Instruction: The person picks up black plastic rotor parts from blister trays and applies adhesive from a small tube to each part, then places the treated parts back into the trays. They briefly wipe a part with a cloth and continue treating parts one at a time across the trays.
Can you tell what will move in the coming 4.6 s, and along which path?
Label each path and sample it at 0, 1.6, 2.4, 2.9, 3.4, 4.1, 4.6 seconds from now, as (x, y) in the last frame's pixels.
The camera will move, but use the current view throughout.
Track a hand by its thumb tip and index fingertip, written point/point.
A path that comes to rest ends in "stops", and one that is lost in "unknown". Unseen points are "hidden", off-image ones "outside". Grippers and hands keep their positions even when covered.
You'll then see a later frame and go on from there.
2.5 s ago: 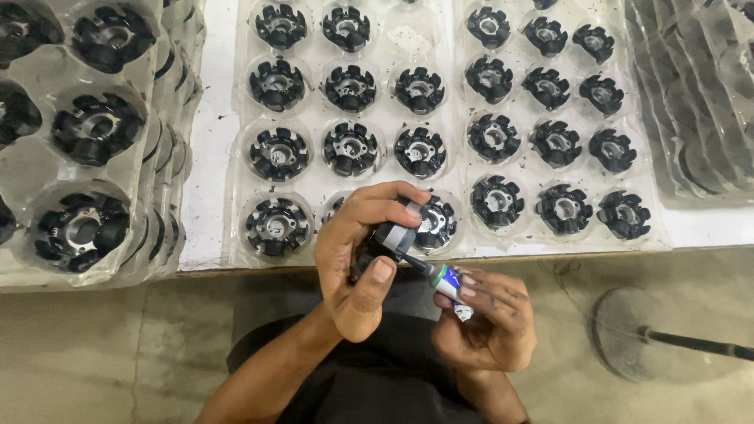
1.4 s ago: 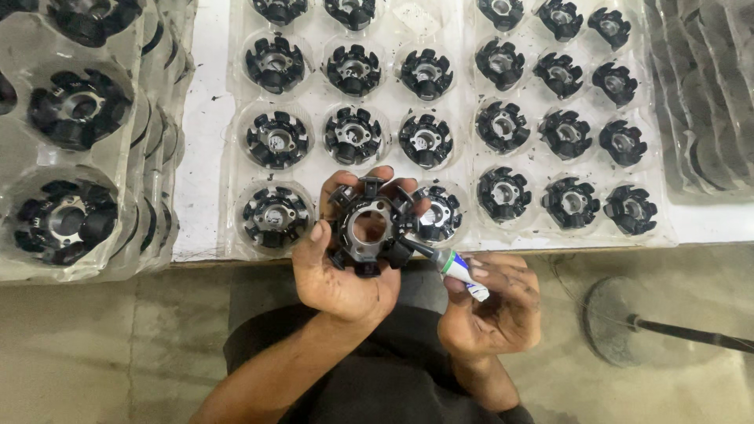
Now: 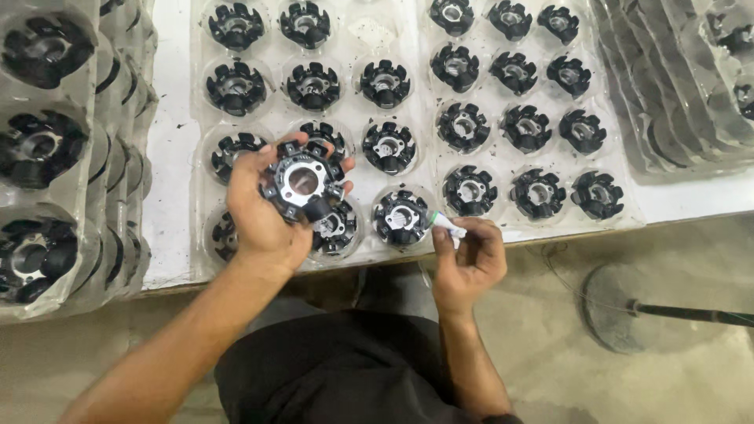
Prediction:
small adhesive tube: (445, 225) (445, 195) (384, 209) (337, 221) (340, 229) (348, 228) (356, 224)
black rotor with metal hub: (303, 181) (369, 15) stops
black rotor with metal hub: hidden hidden (229, 157) (272, 184) (285, 200) (286, 195) (289, 200)
right hand: (440, 228)/(461, 223) (439, 196)/(459, 198) (384, 224)/(403, 200) (340, 222)/(353, 220) (344, 233)/(355, 236) (362, 237)/(362, 232) (348, 223)/(373, 228)

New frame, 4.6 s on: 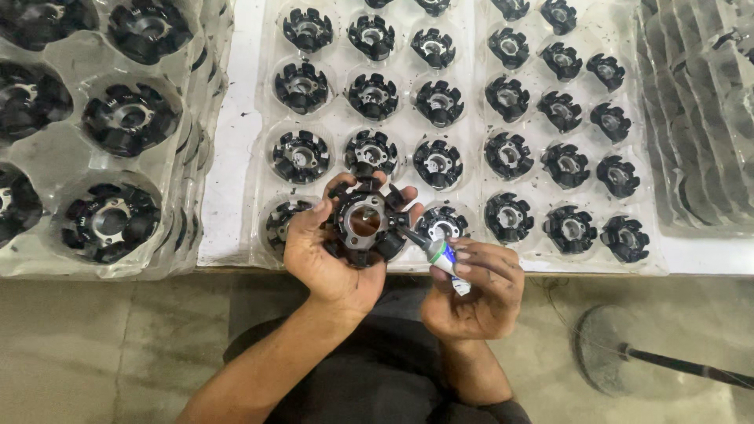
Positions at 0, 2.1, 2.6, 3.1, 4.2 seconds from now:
small adhesive tube: (444, 258) (467, 222) (464, 228) (477, 215) (435, 309)
black rotor with metal hub: (365, 220) hidden hidden outside outside
black rotor with metal hub: outside outside outside hidden (381, 258)
right hand: (435, 255)/(463, 265) (461, 223)/(477, 225) (455, 227)/(478, 231) (468, 219)/(489, 222) (439, 320)/(457, 325)

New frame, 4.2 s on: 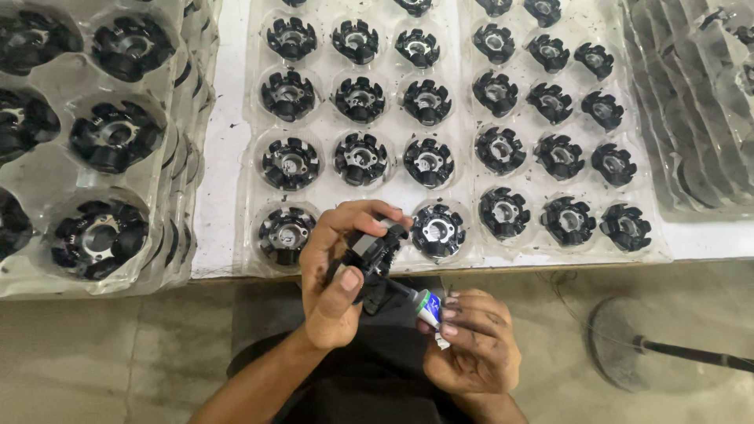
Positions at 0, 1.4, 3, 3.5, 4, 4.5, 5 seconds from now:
small adhesive tube: (430, 310) (429, 274) (501, 224) (488, 230) (484, 228) (518, 238) (450, 264)
black rotor with metal hub: (375, 261) (370, 242) hidden hidden outside stops
black rotor with metal hub: (413, 4) (413, 4) (413, 4) (413, 4) outside (440, 89) (327, 205)
left hand: (357, 273)/(377, 228) (327, 224)/(358, 200) unknown
right hand: (436, 321)/(452, 325) (422, 275)/(446, 284) (497, 227)/(515, 234) (484, 227)/(503, 236) (479, 232)/(514, 226) (509, 240)/(530, 240) (444, 267)/(470, 270)

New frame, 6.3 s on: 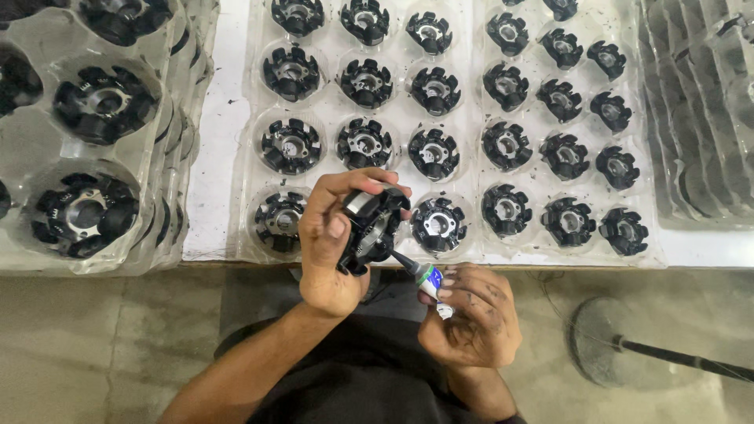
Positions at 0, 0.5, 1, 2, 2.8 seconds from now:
small adhesive tube: (430, 281) (432, 268) (436, 263) (533, 182) outside
black rotor with metal hub: (372, 228) (373, 226) (372, 223) outside outside
left hand: (332, 218)/(374, 190) (329, 204)/(363, 185) (332, 196)/(374, 185) outside (342, 35)/(326, 17)
right hand: (438, 288)/(453, 291) (429, 268)/(456, 277) (435, 262)/(457, 269) (546, 187)/(540, 180) outside

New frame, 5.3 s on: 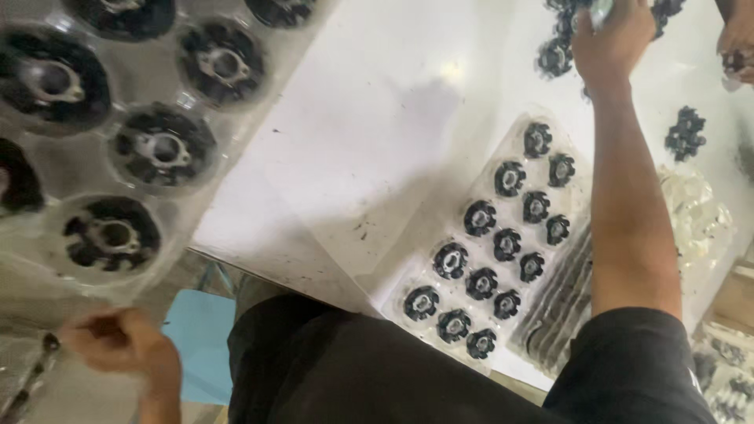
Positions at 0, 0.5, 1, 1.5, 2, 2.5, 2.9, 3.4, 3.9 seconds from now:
small adhesive tube: (601, 12) (617, 166) (595, 171) (588, 193) (622, 195) (665, 37) outside outside (389, 51)
clear blister tray of fourteen rotors: (507, 244) (510, 245) (479, 224) (473, 213) (476, 223) (413, 151) (122, 8) (167, 29) outside
left hand: (133, 298)/(119, 311) (414, 324)/(400, 322) (373, 248)/(359, 250) (381, 279)/(373, 266) (386, 284)/(374, 271) (205, 328)/(176, 298) outside outside (20, 226)/outside
right hand: (583, 13)/(601, 5) (595, 166)/(613, 169) (570, 161)/(582, 163) (568, 182)/(580, 188) (622, 194)/(633, 193) (672, 47)/(685, 40) outside outside (353, 45)/(361, 38)

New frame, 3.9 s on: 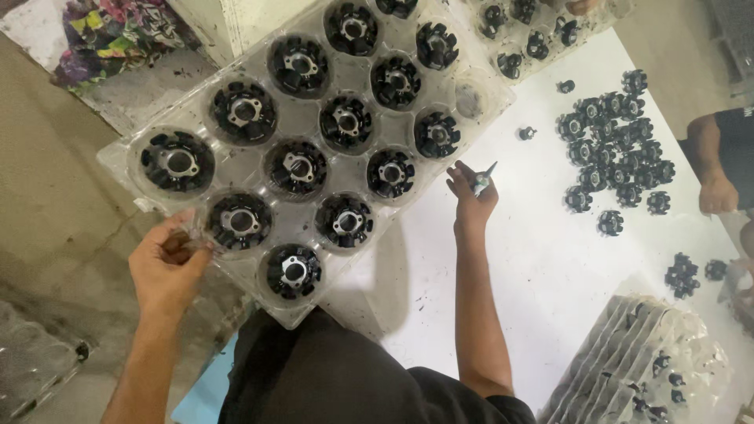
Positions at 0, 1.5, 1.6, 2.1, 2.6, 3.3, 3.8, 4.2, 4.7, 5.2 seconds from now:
small adhesive tube: (482, 180) (511, 340) (503, 341) (508, 416) outside (492, 386) outside outside outside outside
clear blister tray of fourteen rotors: (346, 122) (320, 132) (320, 132) (320, 132) hidden hidden hidden hidden hidden hidden
stained blister tray of small black parts: (536, 18) (536, 18) (536, 18) (527, 170) (526, 242) (489, 285) (552, 344) (551, 346) (534, 330) (534, 330)
left hand: (209, 248)/(190, 215) (390, 321)/(391, 306) (413, 310)/(418, 298) (495, 221)/(530, 192) (479, 316)/(498, 308) (390, 308)/(388, 300) (451, 338)/(457, 326) (463, 347)/(465, 333) (517, 402)/(529, 388) (513, 334)/(522, 320)
right hand: (459, 172)/(462, 167) (498, 329)/(498, 335) (492, 328)/(493, 336) (497, 401)/(496, 407) (527, 420)/outside (485, 379)/(493, 381) outside outside outside outside

